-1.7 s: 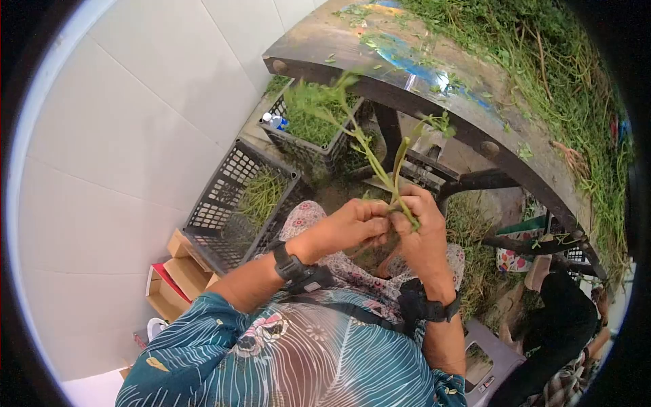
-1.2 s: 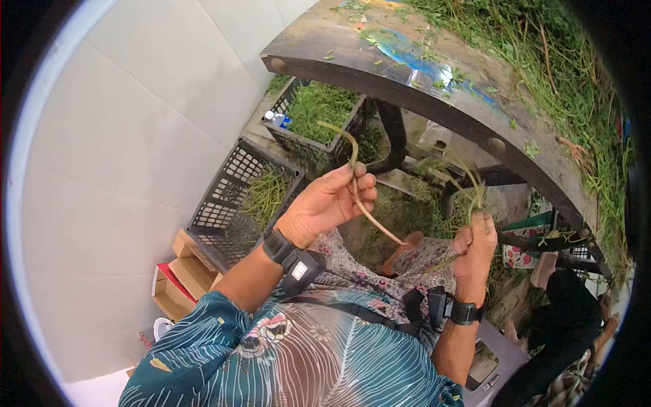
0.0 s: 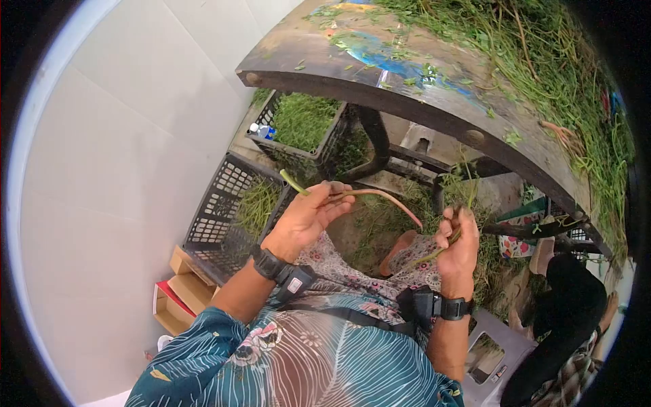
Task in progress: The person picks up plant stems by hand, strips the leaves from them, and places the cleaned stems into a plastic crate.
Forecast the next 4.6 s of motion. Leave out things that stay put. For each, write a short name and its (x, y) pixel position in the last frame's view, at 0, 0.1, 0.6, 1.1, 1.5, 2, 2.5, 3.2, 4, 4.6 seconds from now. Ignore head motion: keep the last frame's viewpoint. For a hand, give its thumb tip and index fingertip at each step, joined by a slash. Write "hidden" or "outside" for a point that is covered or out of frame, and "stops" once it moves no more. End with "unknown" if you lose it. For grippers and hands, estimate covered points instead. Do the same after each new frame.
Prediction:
thick pinkish-green bare stem: (351, 192) (355, 190) (378, 213) (388, 224) (383, 242) (392, 222) (395, 213) (397, 241) (403, 228) (431, 230)
forked green leafy sprig: (458, 216) (457, 215) (435, 190) (435, 203) (403, 210) (441, 210) (439, 199) (417, 208) (445, 208) (466, 230)
left hand: (327, 182)/(340, 186) (324, 181)/(341, 187) (358, 196)/(374, 205) (366, 223)/(373, 220) (364, 234)/(373, 236) (358, 227)/(354, 240) (387, 225)/(394, 207) (388, 246)/(385, 252) (383, 229)/(381, 246) (383, 246)/(380, 260)
right hand: (464, 209)/(460, 209) (459, 215)/(460, 210) (423, 211)/(417, 202) (426, 201)/(416, 208) (399, 217)/(398, 227) (431, 202)/(426, 209) (429, 197)/(417, 197) (405, 207)/(397, 215) (437, 194)/(422, 200) (471, 200)/(463, 204)

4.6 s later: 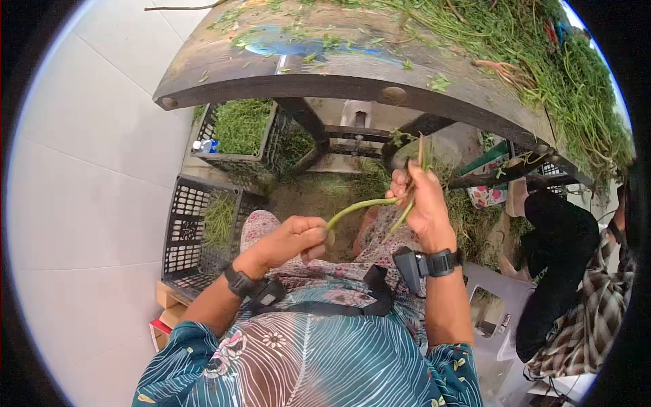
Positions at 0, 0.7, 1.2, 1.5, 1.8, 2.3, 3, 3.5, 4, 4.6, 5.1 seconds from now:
thick pinkish-green bare stem: (374, 202) (365, 220) (290, 196) (364, 214) (366, 181) (477, 170) hidden hidden hidden hidden hidden
forked green leafy sprig: (415, 193) (390, 176) (273, 174) (395, 168) (373, 161) (476, 165) (464, 186) (305, 197) (262, 173) (355, 192) (333, 181)
left hand: (326, 231)/(329, 246) (347, 243)/(339, 251) (321, 218)/(323, 212) (336, 215)/(341, 226) (332, 191)/(339, 199) (307, 193)/(319, 191) (330, 204)/(339, 207) (289, 183)/(303, 183) (272, 172)/(282, 177) (327, 207)/(337, 207) (321, 203)/(321, 204)
right hand: (413, 160)/(406, 167) (374, 168)/(361, 177) (306, 223)/(305, 212) (380, 179)/(364, 186) (352, 185)/(343, 189) (462, 180)/(452, 172) (459, 205)/(447, 205) (357, 246)/(360, 243) (396, 217)/(396, 197) (358, 195)/(350, 195) (373, 204)/(371, 191)

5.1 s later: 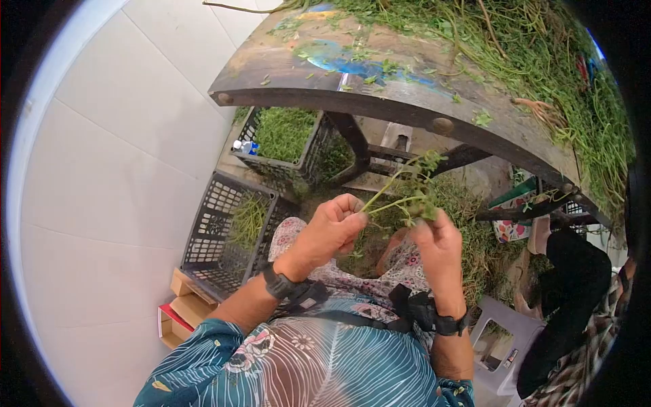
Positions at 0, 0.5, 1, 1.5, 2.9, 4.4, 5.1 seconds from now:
forked green leafy sprig: (378, 198) (387, 210) (375, 201) (379, 209) (384, 213) (383, 227) (381, 233)
left hand: (365, 218)/(364, 218) (376, 226)/(373, 225) (361, 221)/(359, 221) (360, 228)/(358, 226) (363, 231)/(360, 230) (360, 241)/(357, 242) (352, 243)/(349, 245)
right hand: (413, 224)/(412, 213) (387, 225)/(382, 221) (477, 219)/(476, 209) (394, 244)/(393, 232) (469, 224)/(461, 217) (422, 230)/(417, 220) (422, 233)/(418, 228)

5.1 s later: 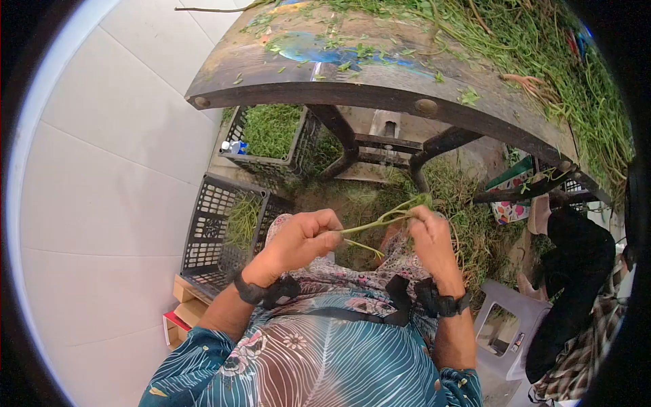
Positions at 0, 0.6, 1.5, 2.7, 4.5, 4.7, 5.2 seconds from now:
forked green leafy sprig: (370, 225) (360, 222) (366, 224) (357, 198) (201, 202) (194, 210) (188, 213)
handful of stripped green leaves: hidden (440, 232) hidden (420, 225) (295, 152) hidden hidden
left hand: (339, 238)/(336, 240) (325, 231)/(323, 233) (337, 237)/(334, 237) (334, 212)/(334, 217) (196, 202)/(203, 195) (186, 206)/(191, 200) (183, 213)/(190, 206)
right hand: (414, 222)/(409, 217) (438, 206)/(432, 202) (411, 215)/(410, 212) (420, 198)/(410, 197) (302, 146)/(300, 147) (283, 159)/(279, 161) (324, 202)/(322, 205)

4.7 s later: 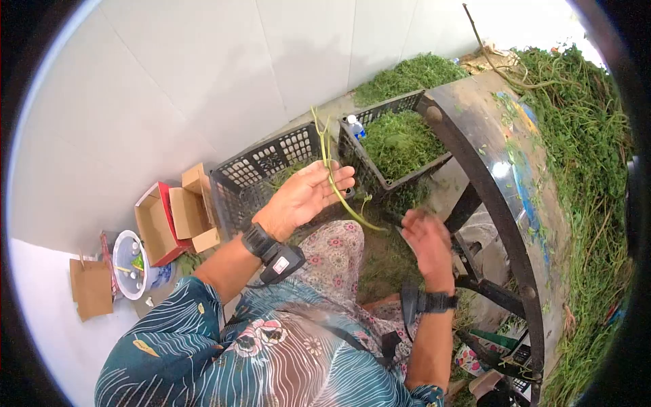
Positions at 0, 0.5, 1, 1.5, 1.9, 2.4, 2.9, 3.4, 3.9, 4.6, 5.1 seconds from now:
forked green leafy sprig: (331, 178) (340, 188) (372, 213) (376, 229) (370, 237) (387, 250) hidden hidden hidden hidden hidden
branching plant stem with pinkish base: (569, 322) (569, 322) (569, 322) (569, 322) (569, 322) (569, 322) (569, 322) (569, 322) (569, 322) (568, 305) (606, 279)
left hand: (328, 167)/(337, 167) (338, 184)/(346, 183) (371, 235)/(379, 235) (367, 254)/(376, 252) (370, 249)/(380, 252) (374, 257)/(379, 262) (324, 197)/(328, 195) (391, 272)/(394, 268) (389, 246)/(390, 252) stops
right hand: (429, 219)/(421, 213) (422, 275)/(415, 272) (388, 268)/(391, 254) (364, 273)/(367, 260) (410, 259)/(405, 257) (422, 254)/(418, 247) (430, 269)/(425, 264) (555, 311)/(552, 303) (592, 322)/(588, 319) (562, 307)/(570, 297) (590, 283)/(604, 274)

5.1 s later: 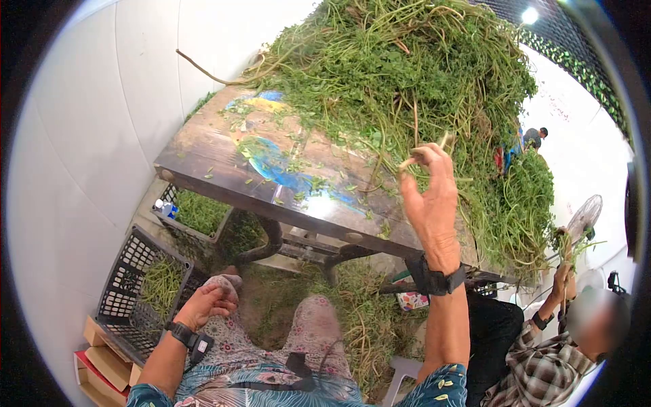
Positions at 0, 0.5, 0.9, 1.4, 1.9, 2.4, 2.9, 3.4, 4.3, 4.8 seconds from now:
branching plant stem with pinkish base: (427, 156) (351, 179) (276, 204) (273, 248) (251, 277) (237, 282) (249, 311) (234, 277) (255, 284) (265, 296)
left hand: (222, 289)/(229, 289) (225, 291)/(234, 290) (274, 247)/(287, 237) (263, 284)/(265, 285) (245, 303)/(246, 303) (221, 301)/(221, 302) (225, 329)/(224, 331) (231, 303)/(231, 301) (248, 317)/(252, 316) (241, 323)/(248, 332)
right hand: (405, 177)/(415, 156) (342, 238)/(337, 216) (276, 296)/(267, 288) (362, 261)/(353, 251) (296, 295)/(292, 284) (359, 274)/(343, 275) (399, 273)/(391, 277) (322, 293)/(304, 300) (307, 287)/(302, 281) (288, 292)/(281, 279)

